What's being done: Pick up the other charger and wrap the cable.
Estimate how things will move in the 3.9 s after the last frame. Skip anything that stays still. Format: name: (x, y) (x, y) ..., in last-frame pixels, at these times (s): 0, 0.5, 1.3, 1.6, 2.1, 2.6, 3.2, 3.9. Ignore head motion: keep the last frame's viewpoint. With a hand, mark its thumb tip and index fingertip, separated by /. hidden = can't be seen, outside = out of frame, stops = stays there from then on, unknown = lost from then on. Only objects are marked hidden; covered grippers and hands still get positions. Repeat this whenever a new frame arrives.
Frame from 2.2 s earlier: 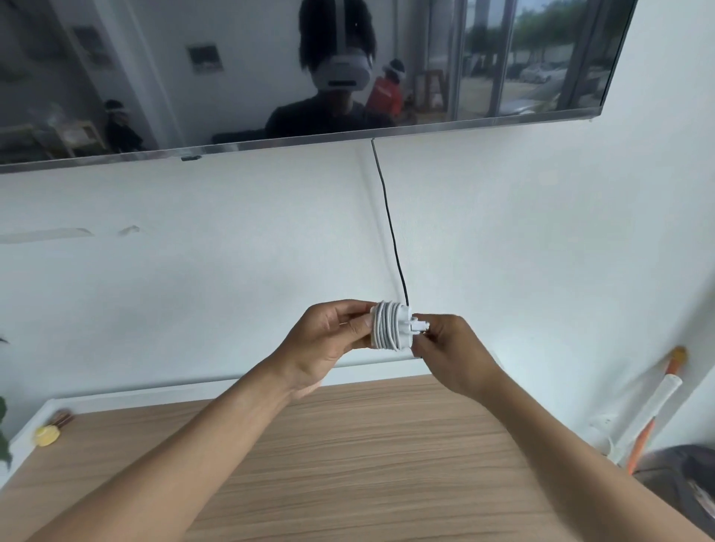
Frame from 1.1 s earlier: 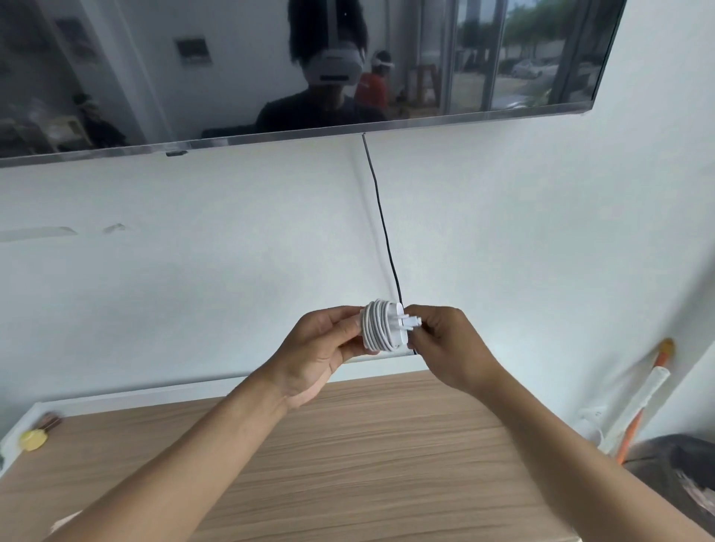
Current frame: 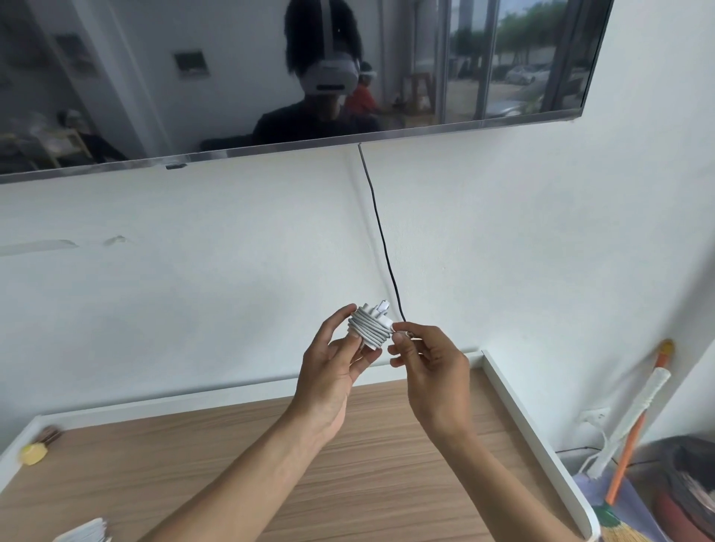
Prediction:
small white charger with coiled cable: (372, 324) (369, 321) (363, 332) (363, 338) (361, 338) (368, 332) (368, 309) (364, 313)
left hand: (362, 330)/(361, 307) (360, 324)/(358, 305) (356, 334)/(356, 316) (357, 340)/(354, 317) (354, 342)/(352, 320) (360, 335)/(360, 317) (361, 313)/(356, 297) (355, 320)/(358, 302)
right hand: (399, 333)/(393, 328) (400, 330)/(397, 324) (394, 343)/(382, 335) (386, 352)/(386, 346) (380, 356)/(384, 351) (381, 349)/(388, 342) (390, 318)/(397, 308) (387, 320)/(378, 311)

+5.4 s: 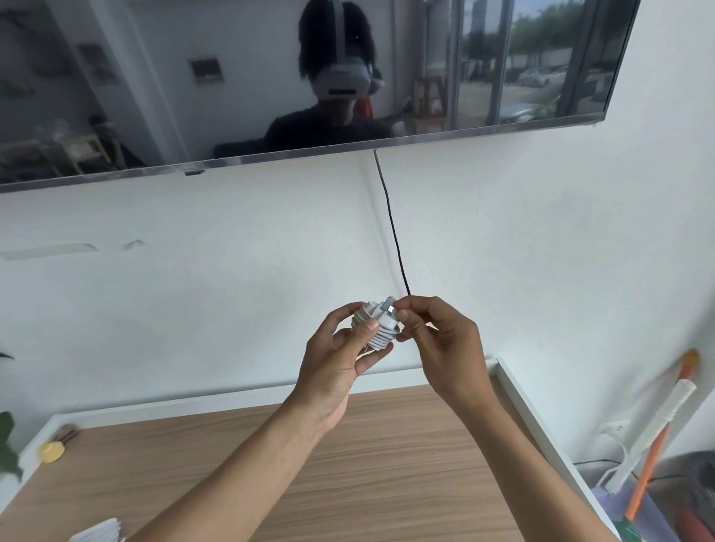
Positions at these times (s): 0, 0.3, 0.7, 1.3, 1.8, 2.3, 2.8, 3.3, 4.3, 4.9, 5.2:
small white charger with coiled cable: (378, 323) (369, 320) (376, 329) (371, 332) (369, 338) (367, 337) (377, 340) (379, 341) (309, 358) (168, 420) (134, 461)
left hand: (374, 321)/(370, 308) (368, 319)/(366, 307) (379, 333)/(372, 312) (370, 336)/(369, 316) (376, 346)/(370, 319) (367, 339)/(365, 321) (375, 344)/(374, 321) (378, 344)/(375, 323) (301, 361)/(303, 354) (160, 438)/(158, 427) (123, 481)/(119, 468)
right hand: (403, 313)/(395, 308) (396, 324)/(387, 311) (410, 331)/(397, 318) (398, 332)/(387, 325) (394, 340)/(380, 325) (394, 342)/(381, 326) (402, 342)/(398, 344) (405, 339)/(398, 334) (307, 378)/(304, 363) (159, 438)/(162, 430) (127, 481)/(128, 464)

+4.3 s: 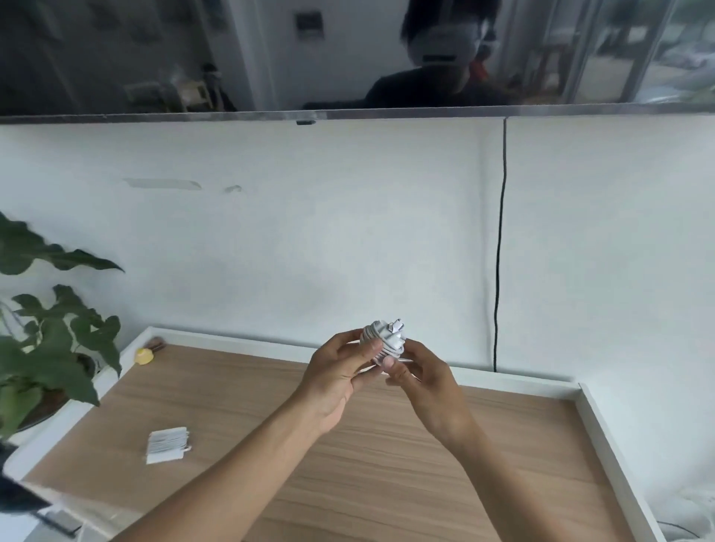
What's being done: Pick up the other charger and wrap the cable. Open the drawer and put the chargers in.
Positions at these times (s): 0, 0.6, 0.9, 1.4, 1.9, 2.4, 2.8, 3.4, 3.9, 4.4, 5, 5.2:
small white charger with coiled cable: (384, 340) (239, 364) (204, 390) (207, 437) stops
left hand: (379, 341)/(377, 333) (231, 379)/(229, 367) (194, 406)/(191, 393) (198, 452)/(196, 436) (192, 458)/(194, 451) (228, 509)/(233, 513) outside outside outside outside outside outside
right hand: (383, 361)/(380, 344) (231, 379)/(233, 372) (197, 406)/(199, 391) (212, 454)/(211, 430) (221, 452)/(233, 433) (277, 509)/(262, 518) outside outside/(288, 519) outside/(288, 532) outside outside outside

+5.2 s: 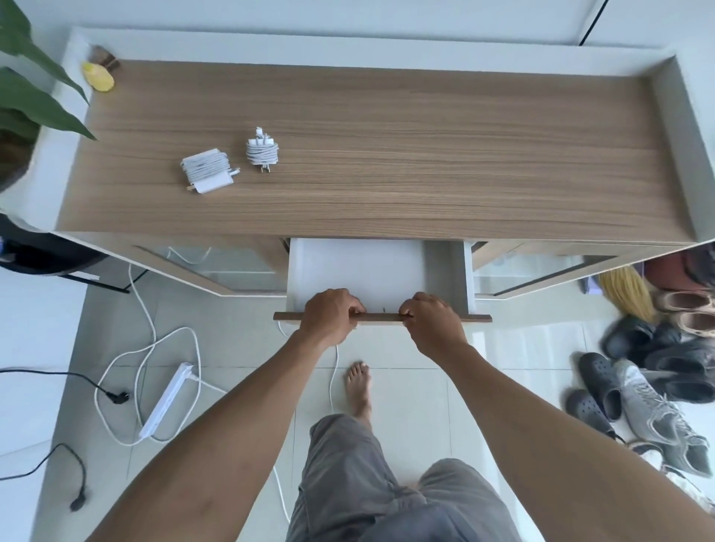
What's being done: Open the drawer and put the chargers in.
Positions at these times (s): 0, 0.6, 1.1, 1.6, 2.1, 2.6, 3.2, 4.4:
small white charger with coiled cable: (263, 151) (263, 151) (263, 151) (263, 151) (258, 150) (276, 160) (405, 236) (394, 272)
rectangular white charger with wrapped cable: (208, 171) (208, 171) (208, 171) (208, 171) (210, 169) (219, 170) (343, 236) (352, 270)
white drawer with wooden front: (380, 286) (378, 296) (372, 302) stops
left hand: (357, 320)/(364, 311) (373, 345)/(364, 345) (304, 268)/(303, 258) (201, 203)/(161, 155) (207, 195)/(194, 152) (219, 194)/(208, 162) (349, 258)/(328, 231) (349, 292)/(344, 267)
right hand: (411, 315)/(401, 310) (413, 347)/(401, 344) (375, 275)/(364, 279) (283, 184)/(284, 141) (263, 177)/(249, 120) (277, 176)/(273, 142) (396, 254)/(405, 219) (388, 288)/(401, 271)

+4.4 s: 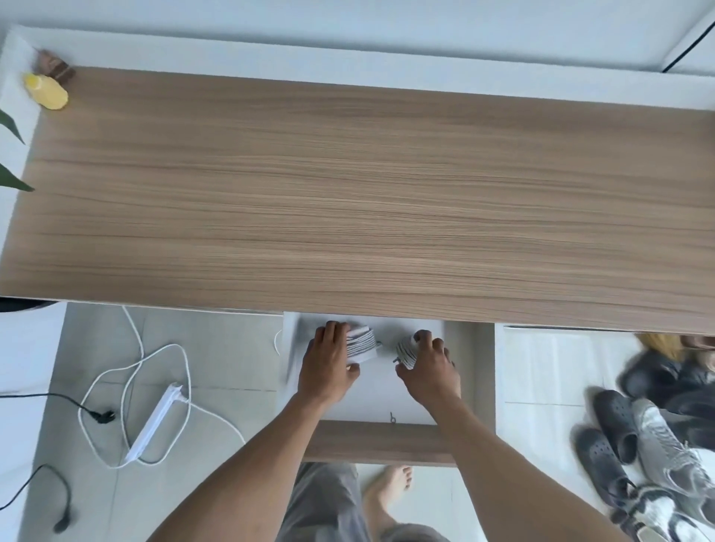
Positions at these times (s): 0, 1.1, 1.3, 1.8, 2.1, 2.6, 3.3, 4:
small white charger with coiled cable: (409, 351) (429, 453) (429, 453) (429, 453) (429, 453) hidden hidden hidden
rectangular white charger with wrapped cable: (359, 343) (368, 427) (368, 427) (368, 427) (368, 427) hidden hidden hidden
white drawer with wooden front: (385, 386) (385, 386) (385, 368) (389, 364) (392, 355) (394, 335) (393, 317) (384, 321)
left hand: (353, 367)/(349, 335) (350, 462)/(350, 463) (308, 491)/(321, 497) (302, 434)/(325, 434) (324, 394)/(331, 400) (336, 324)/(338, 345) (335, 287)/(327, 307) (363, 255)/(351, 236)
right hand: (400, 364)/(416, 342) (449, 470)/(442, 485) (463, 503)/(448, 503) (500, 458)/(465, 461) (492, 420)/(463, 427) (463, 343)/(456, 348) (452, 305)/(454, 312) (420, 262)/(452, 221)

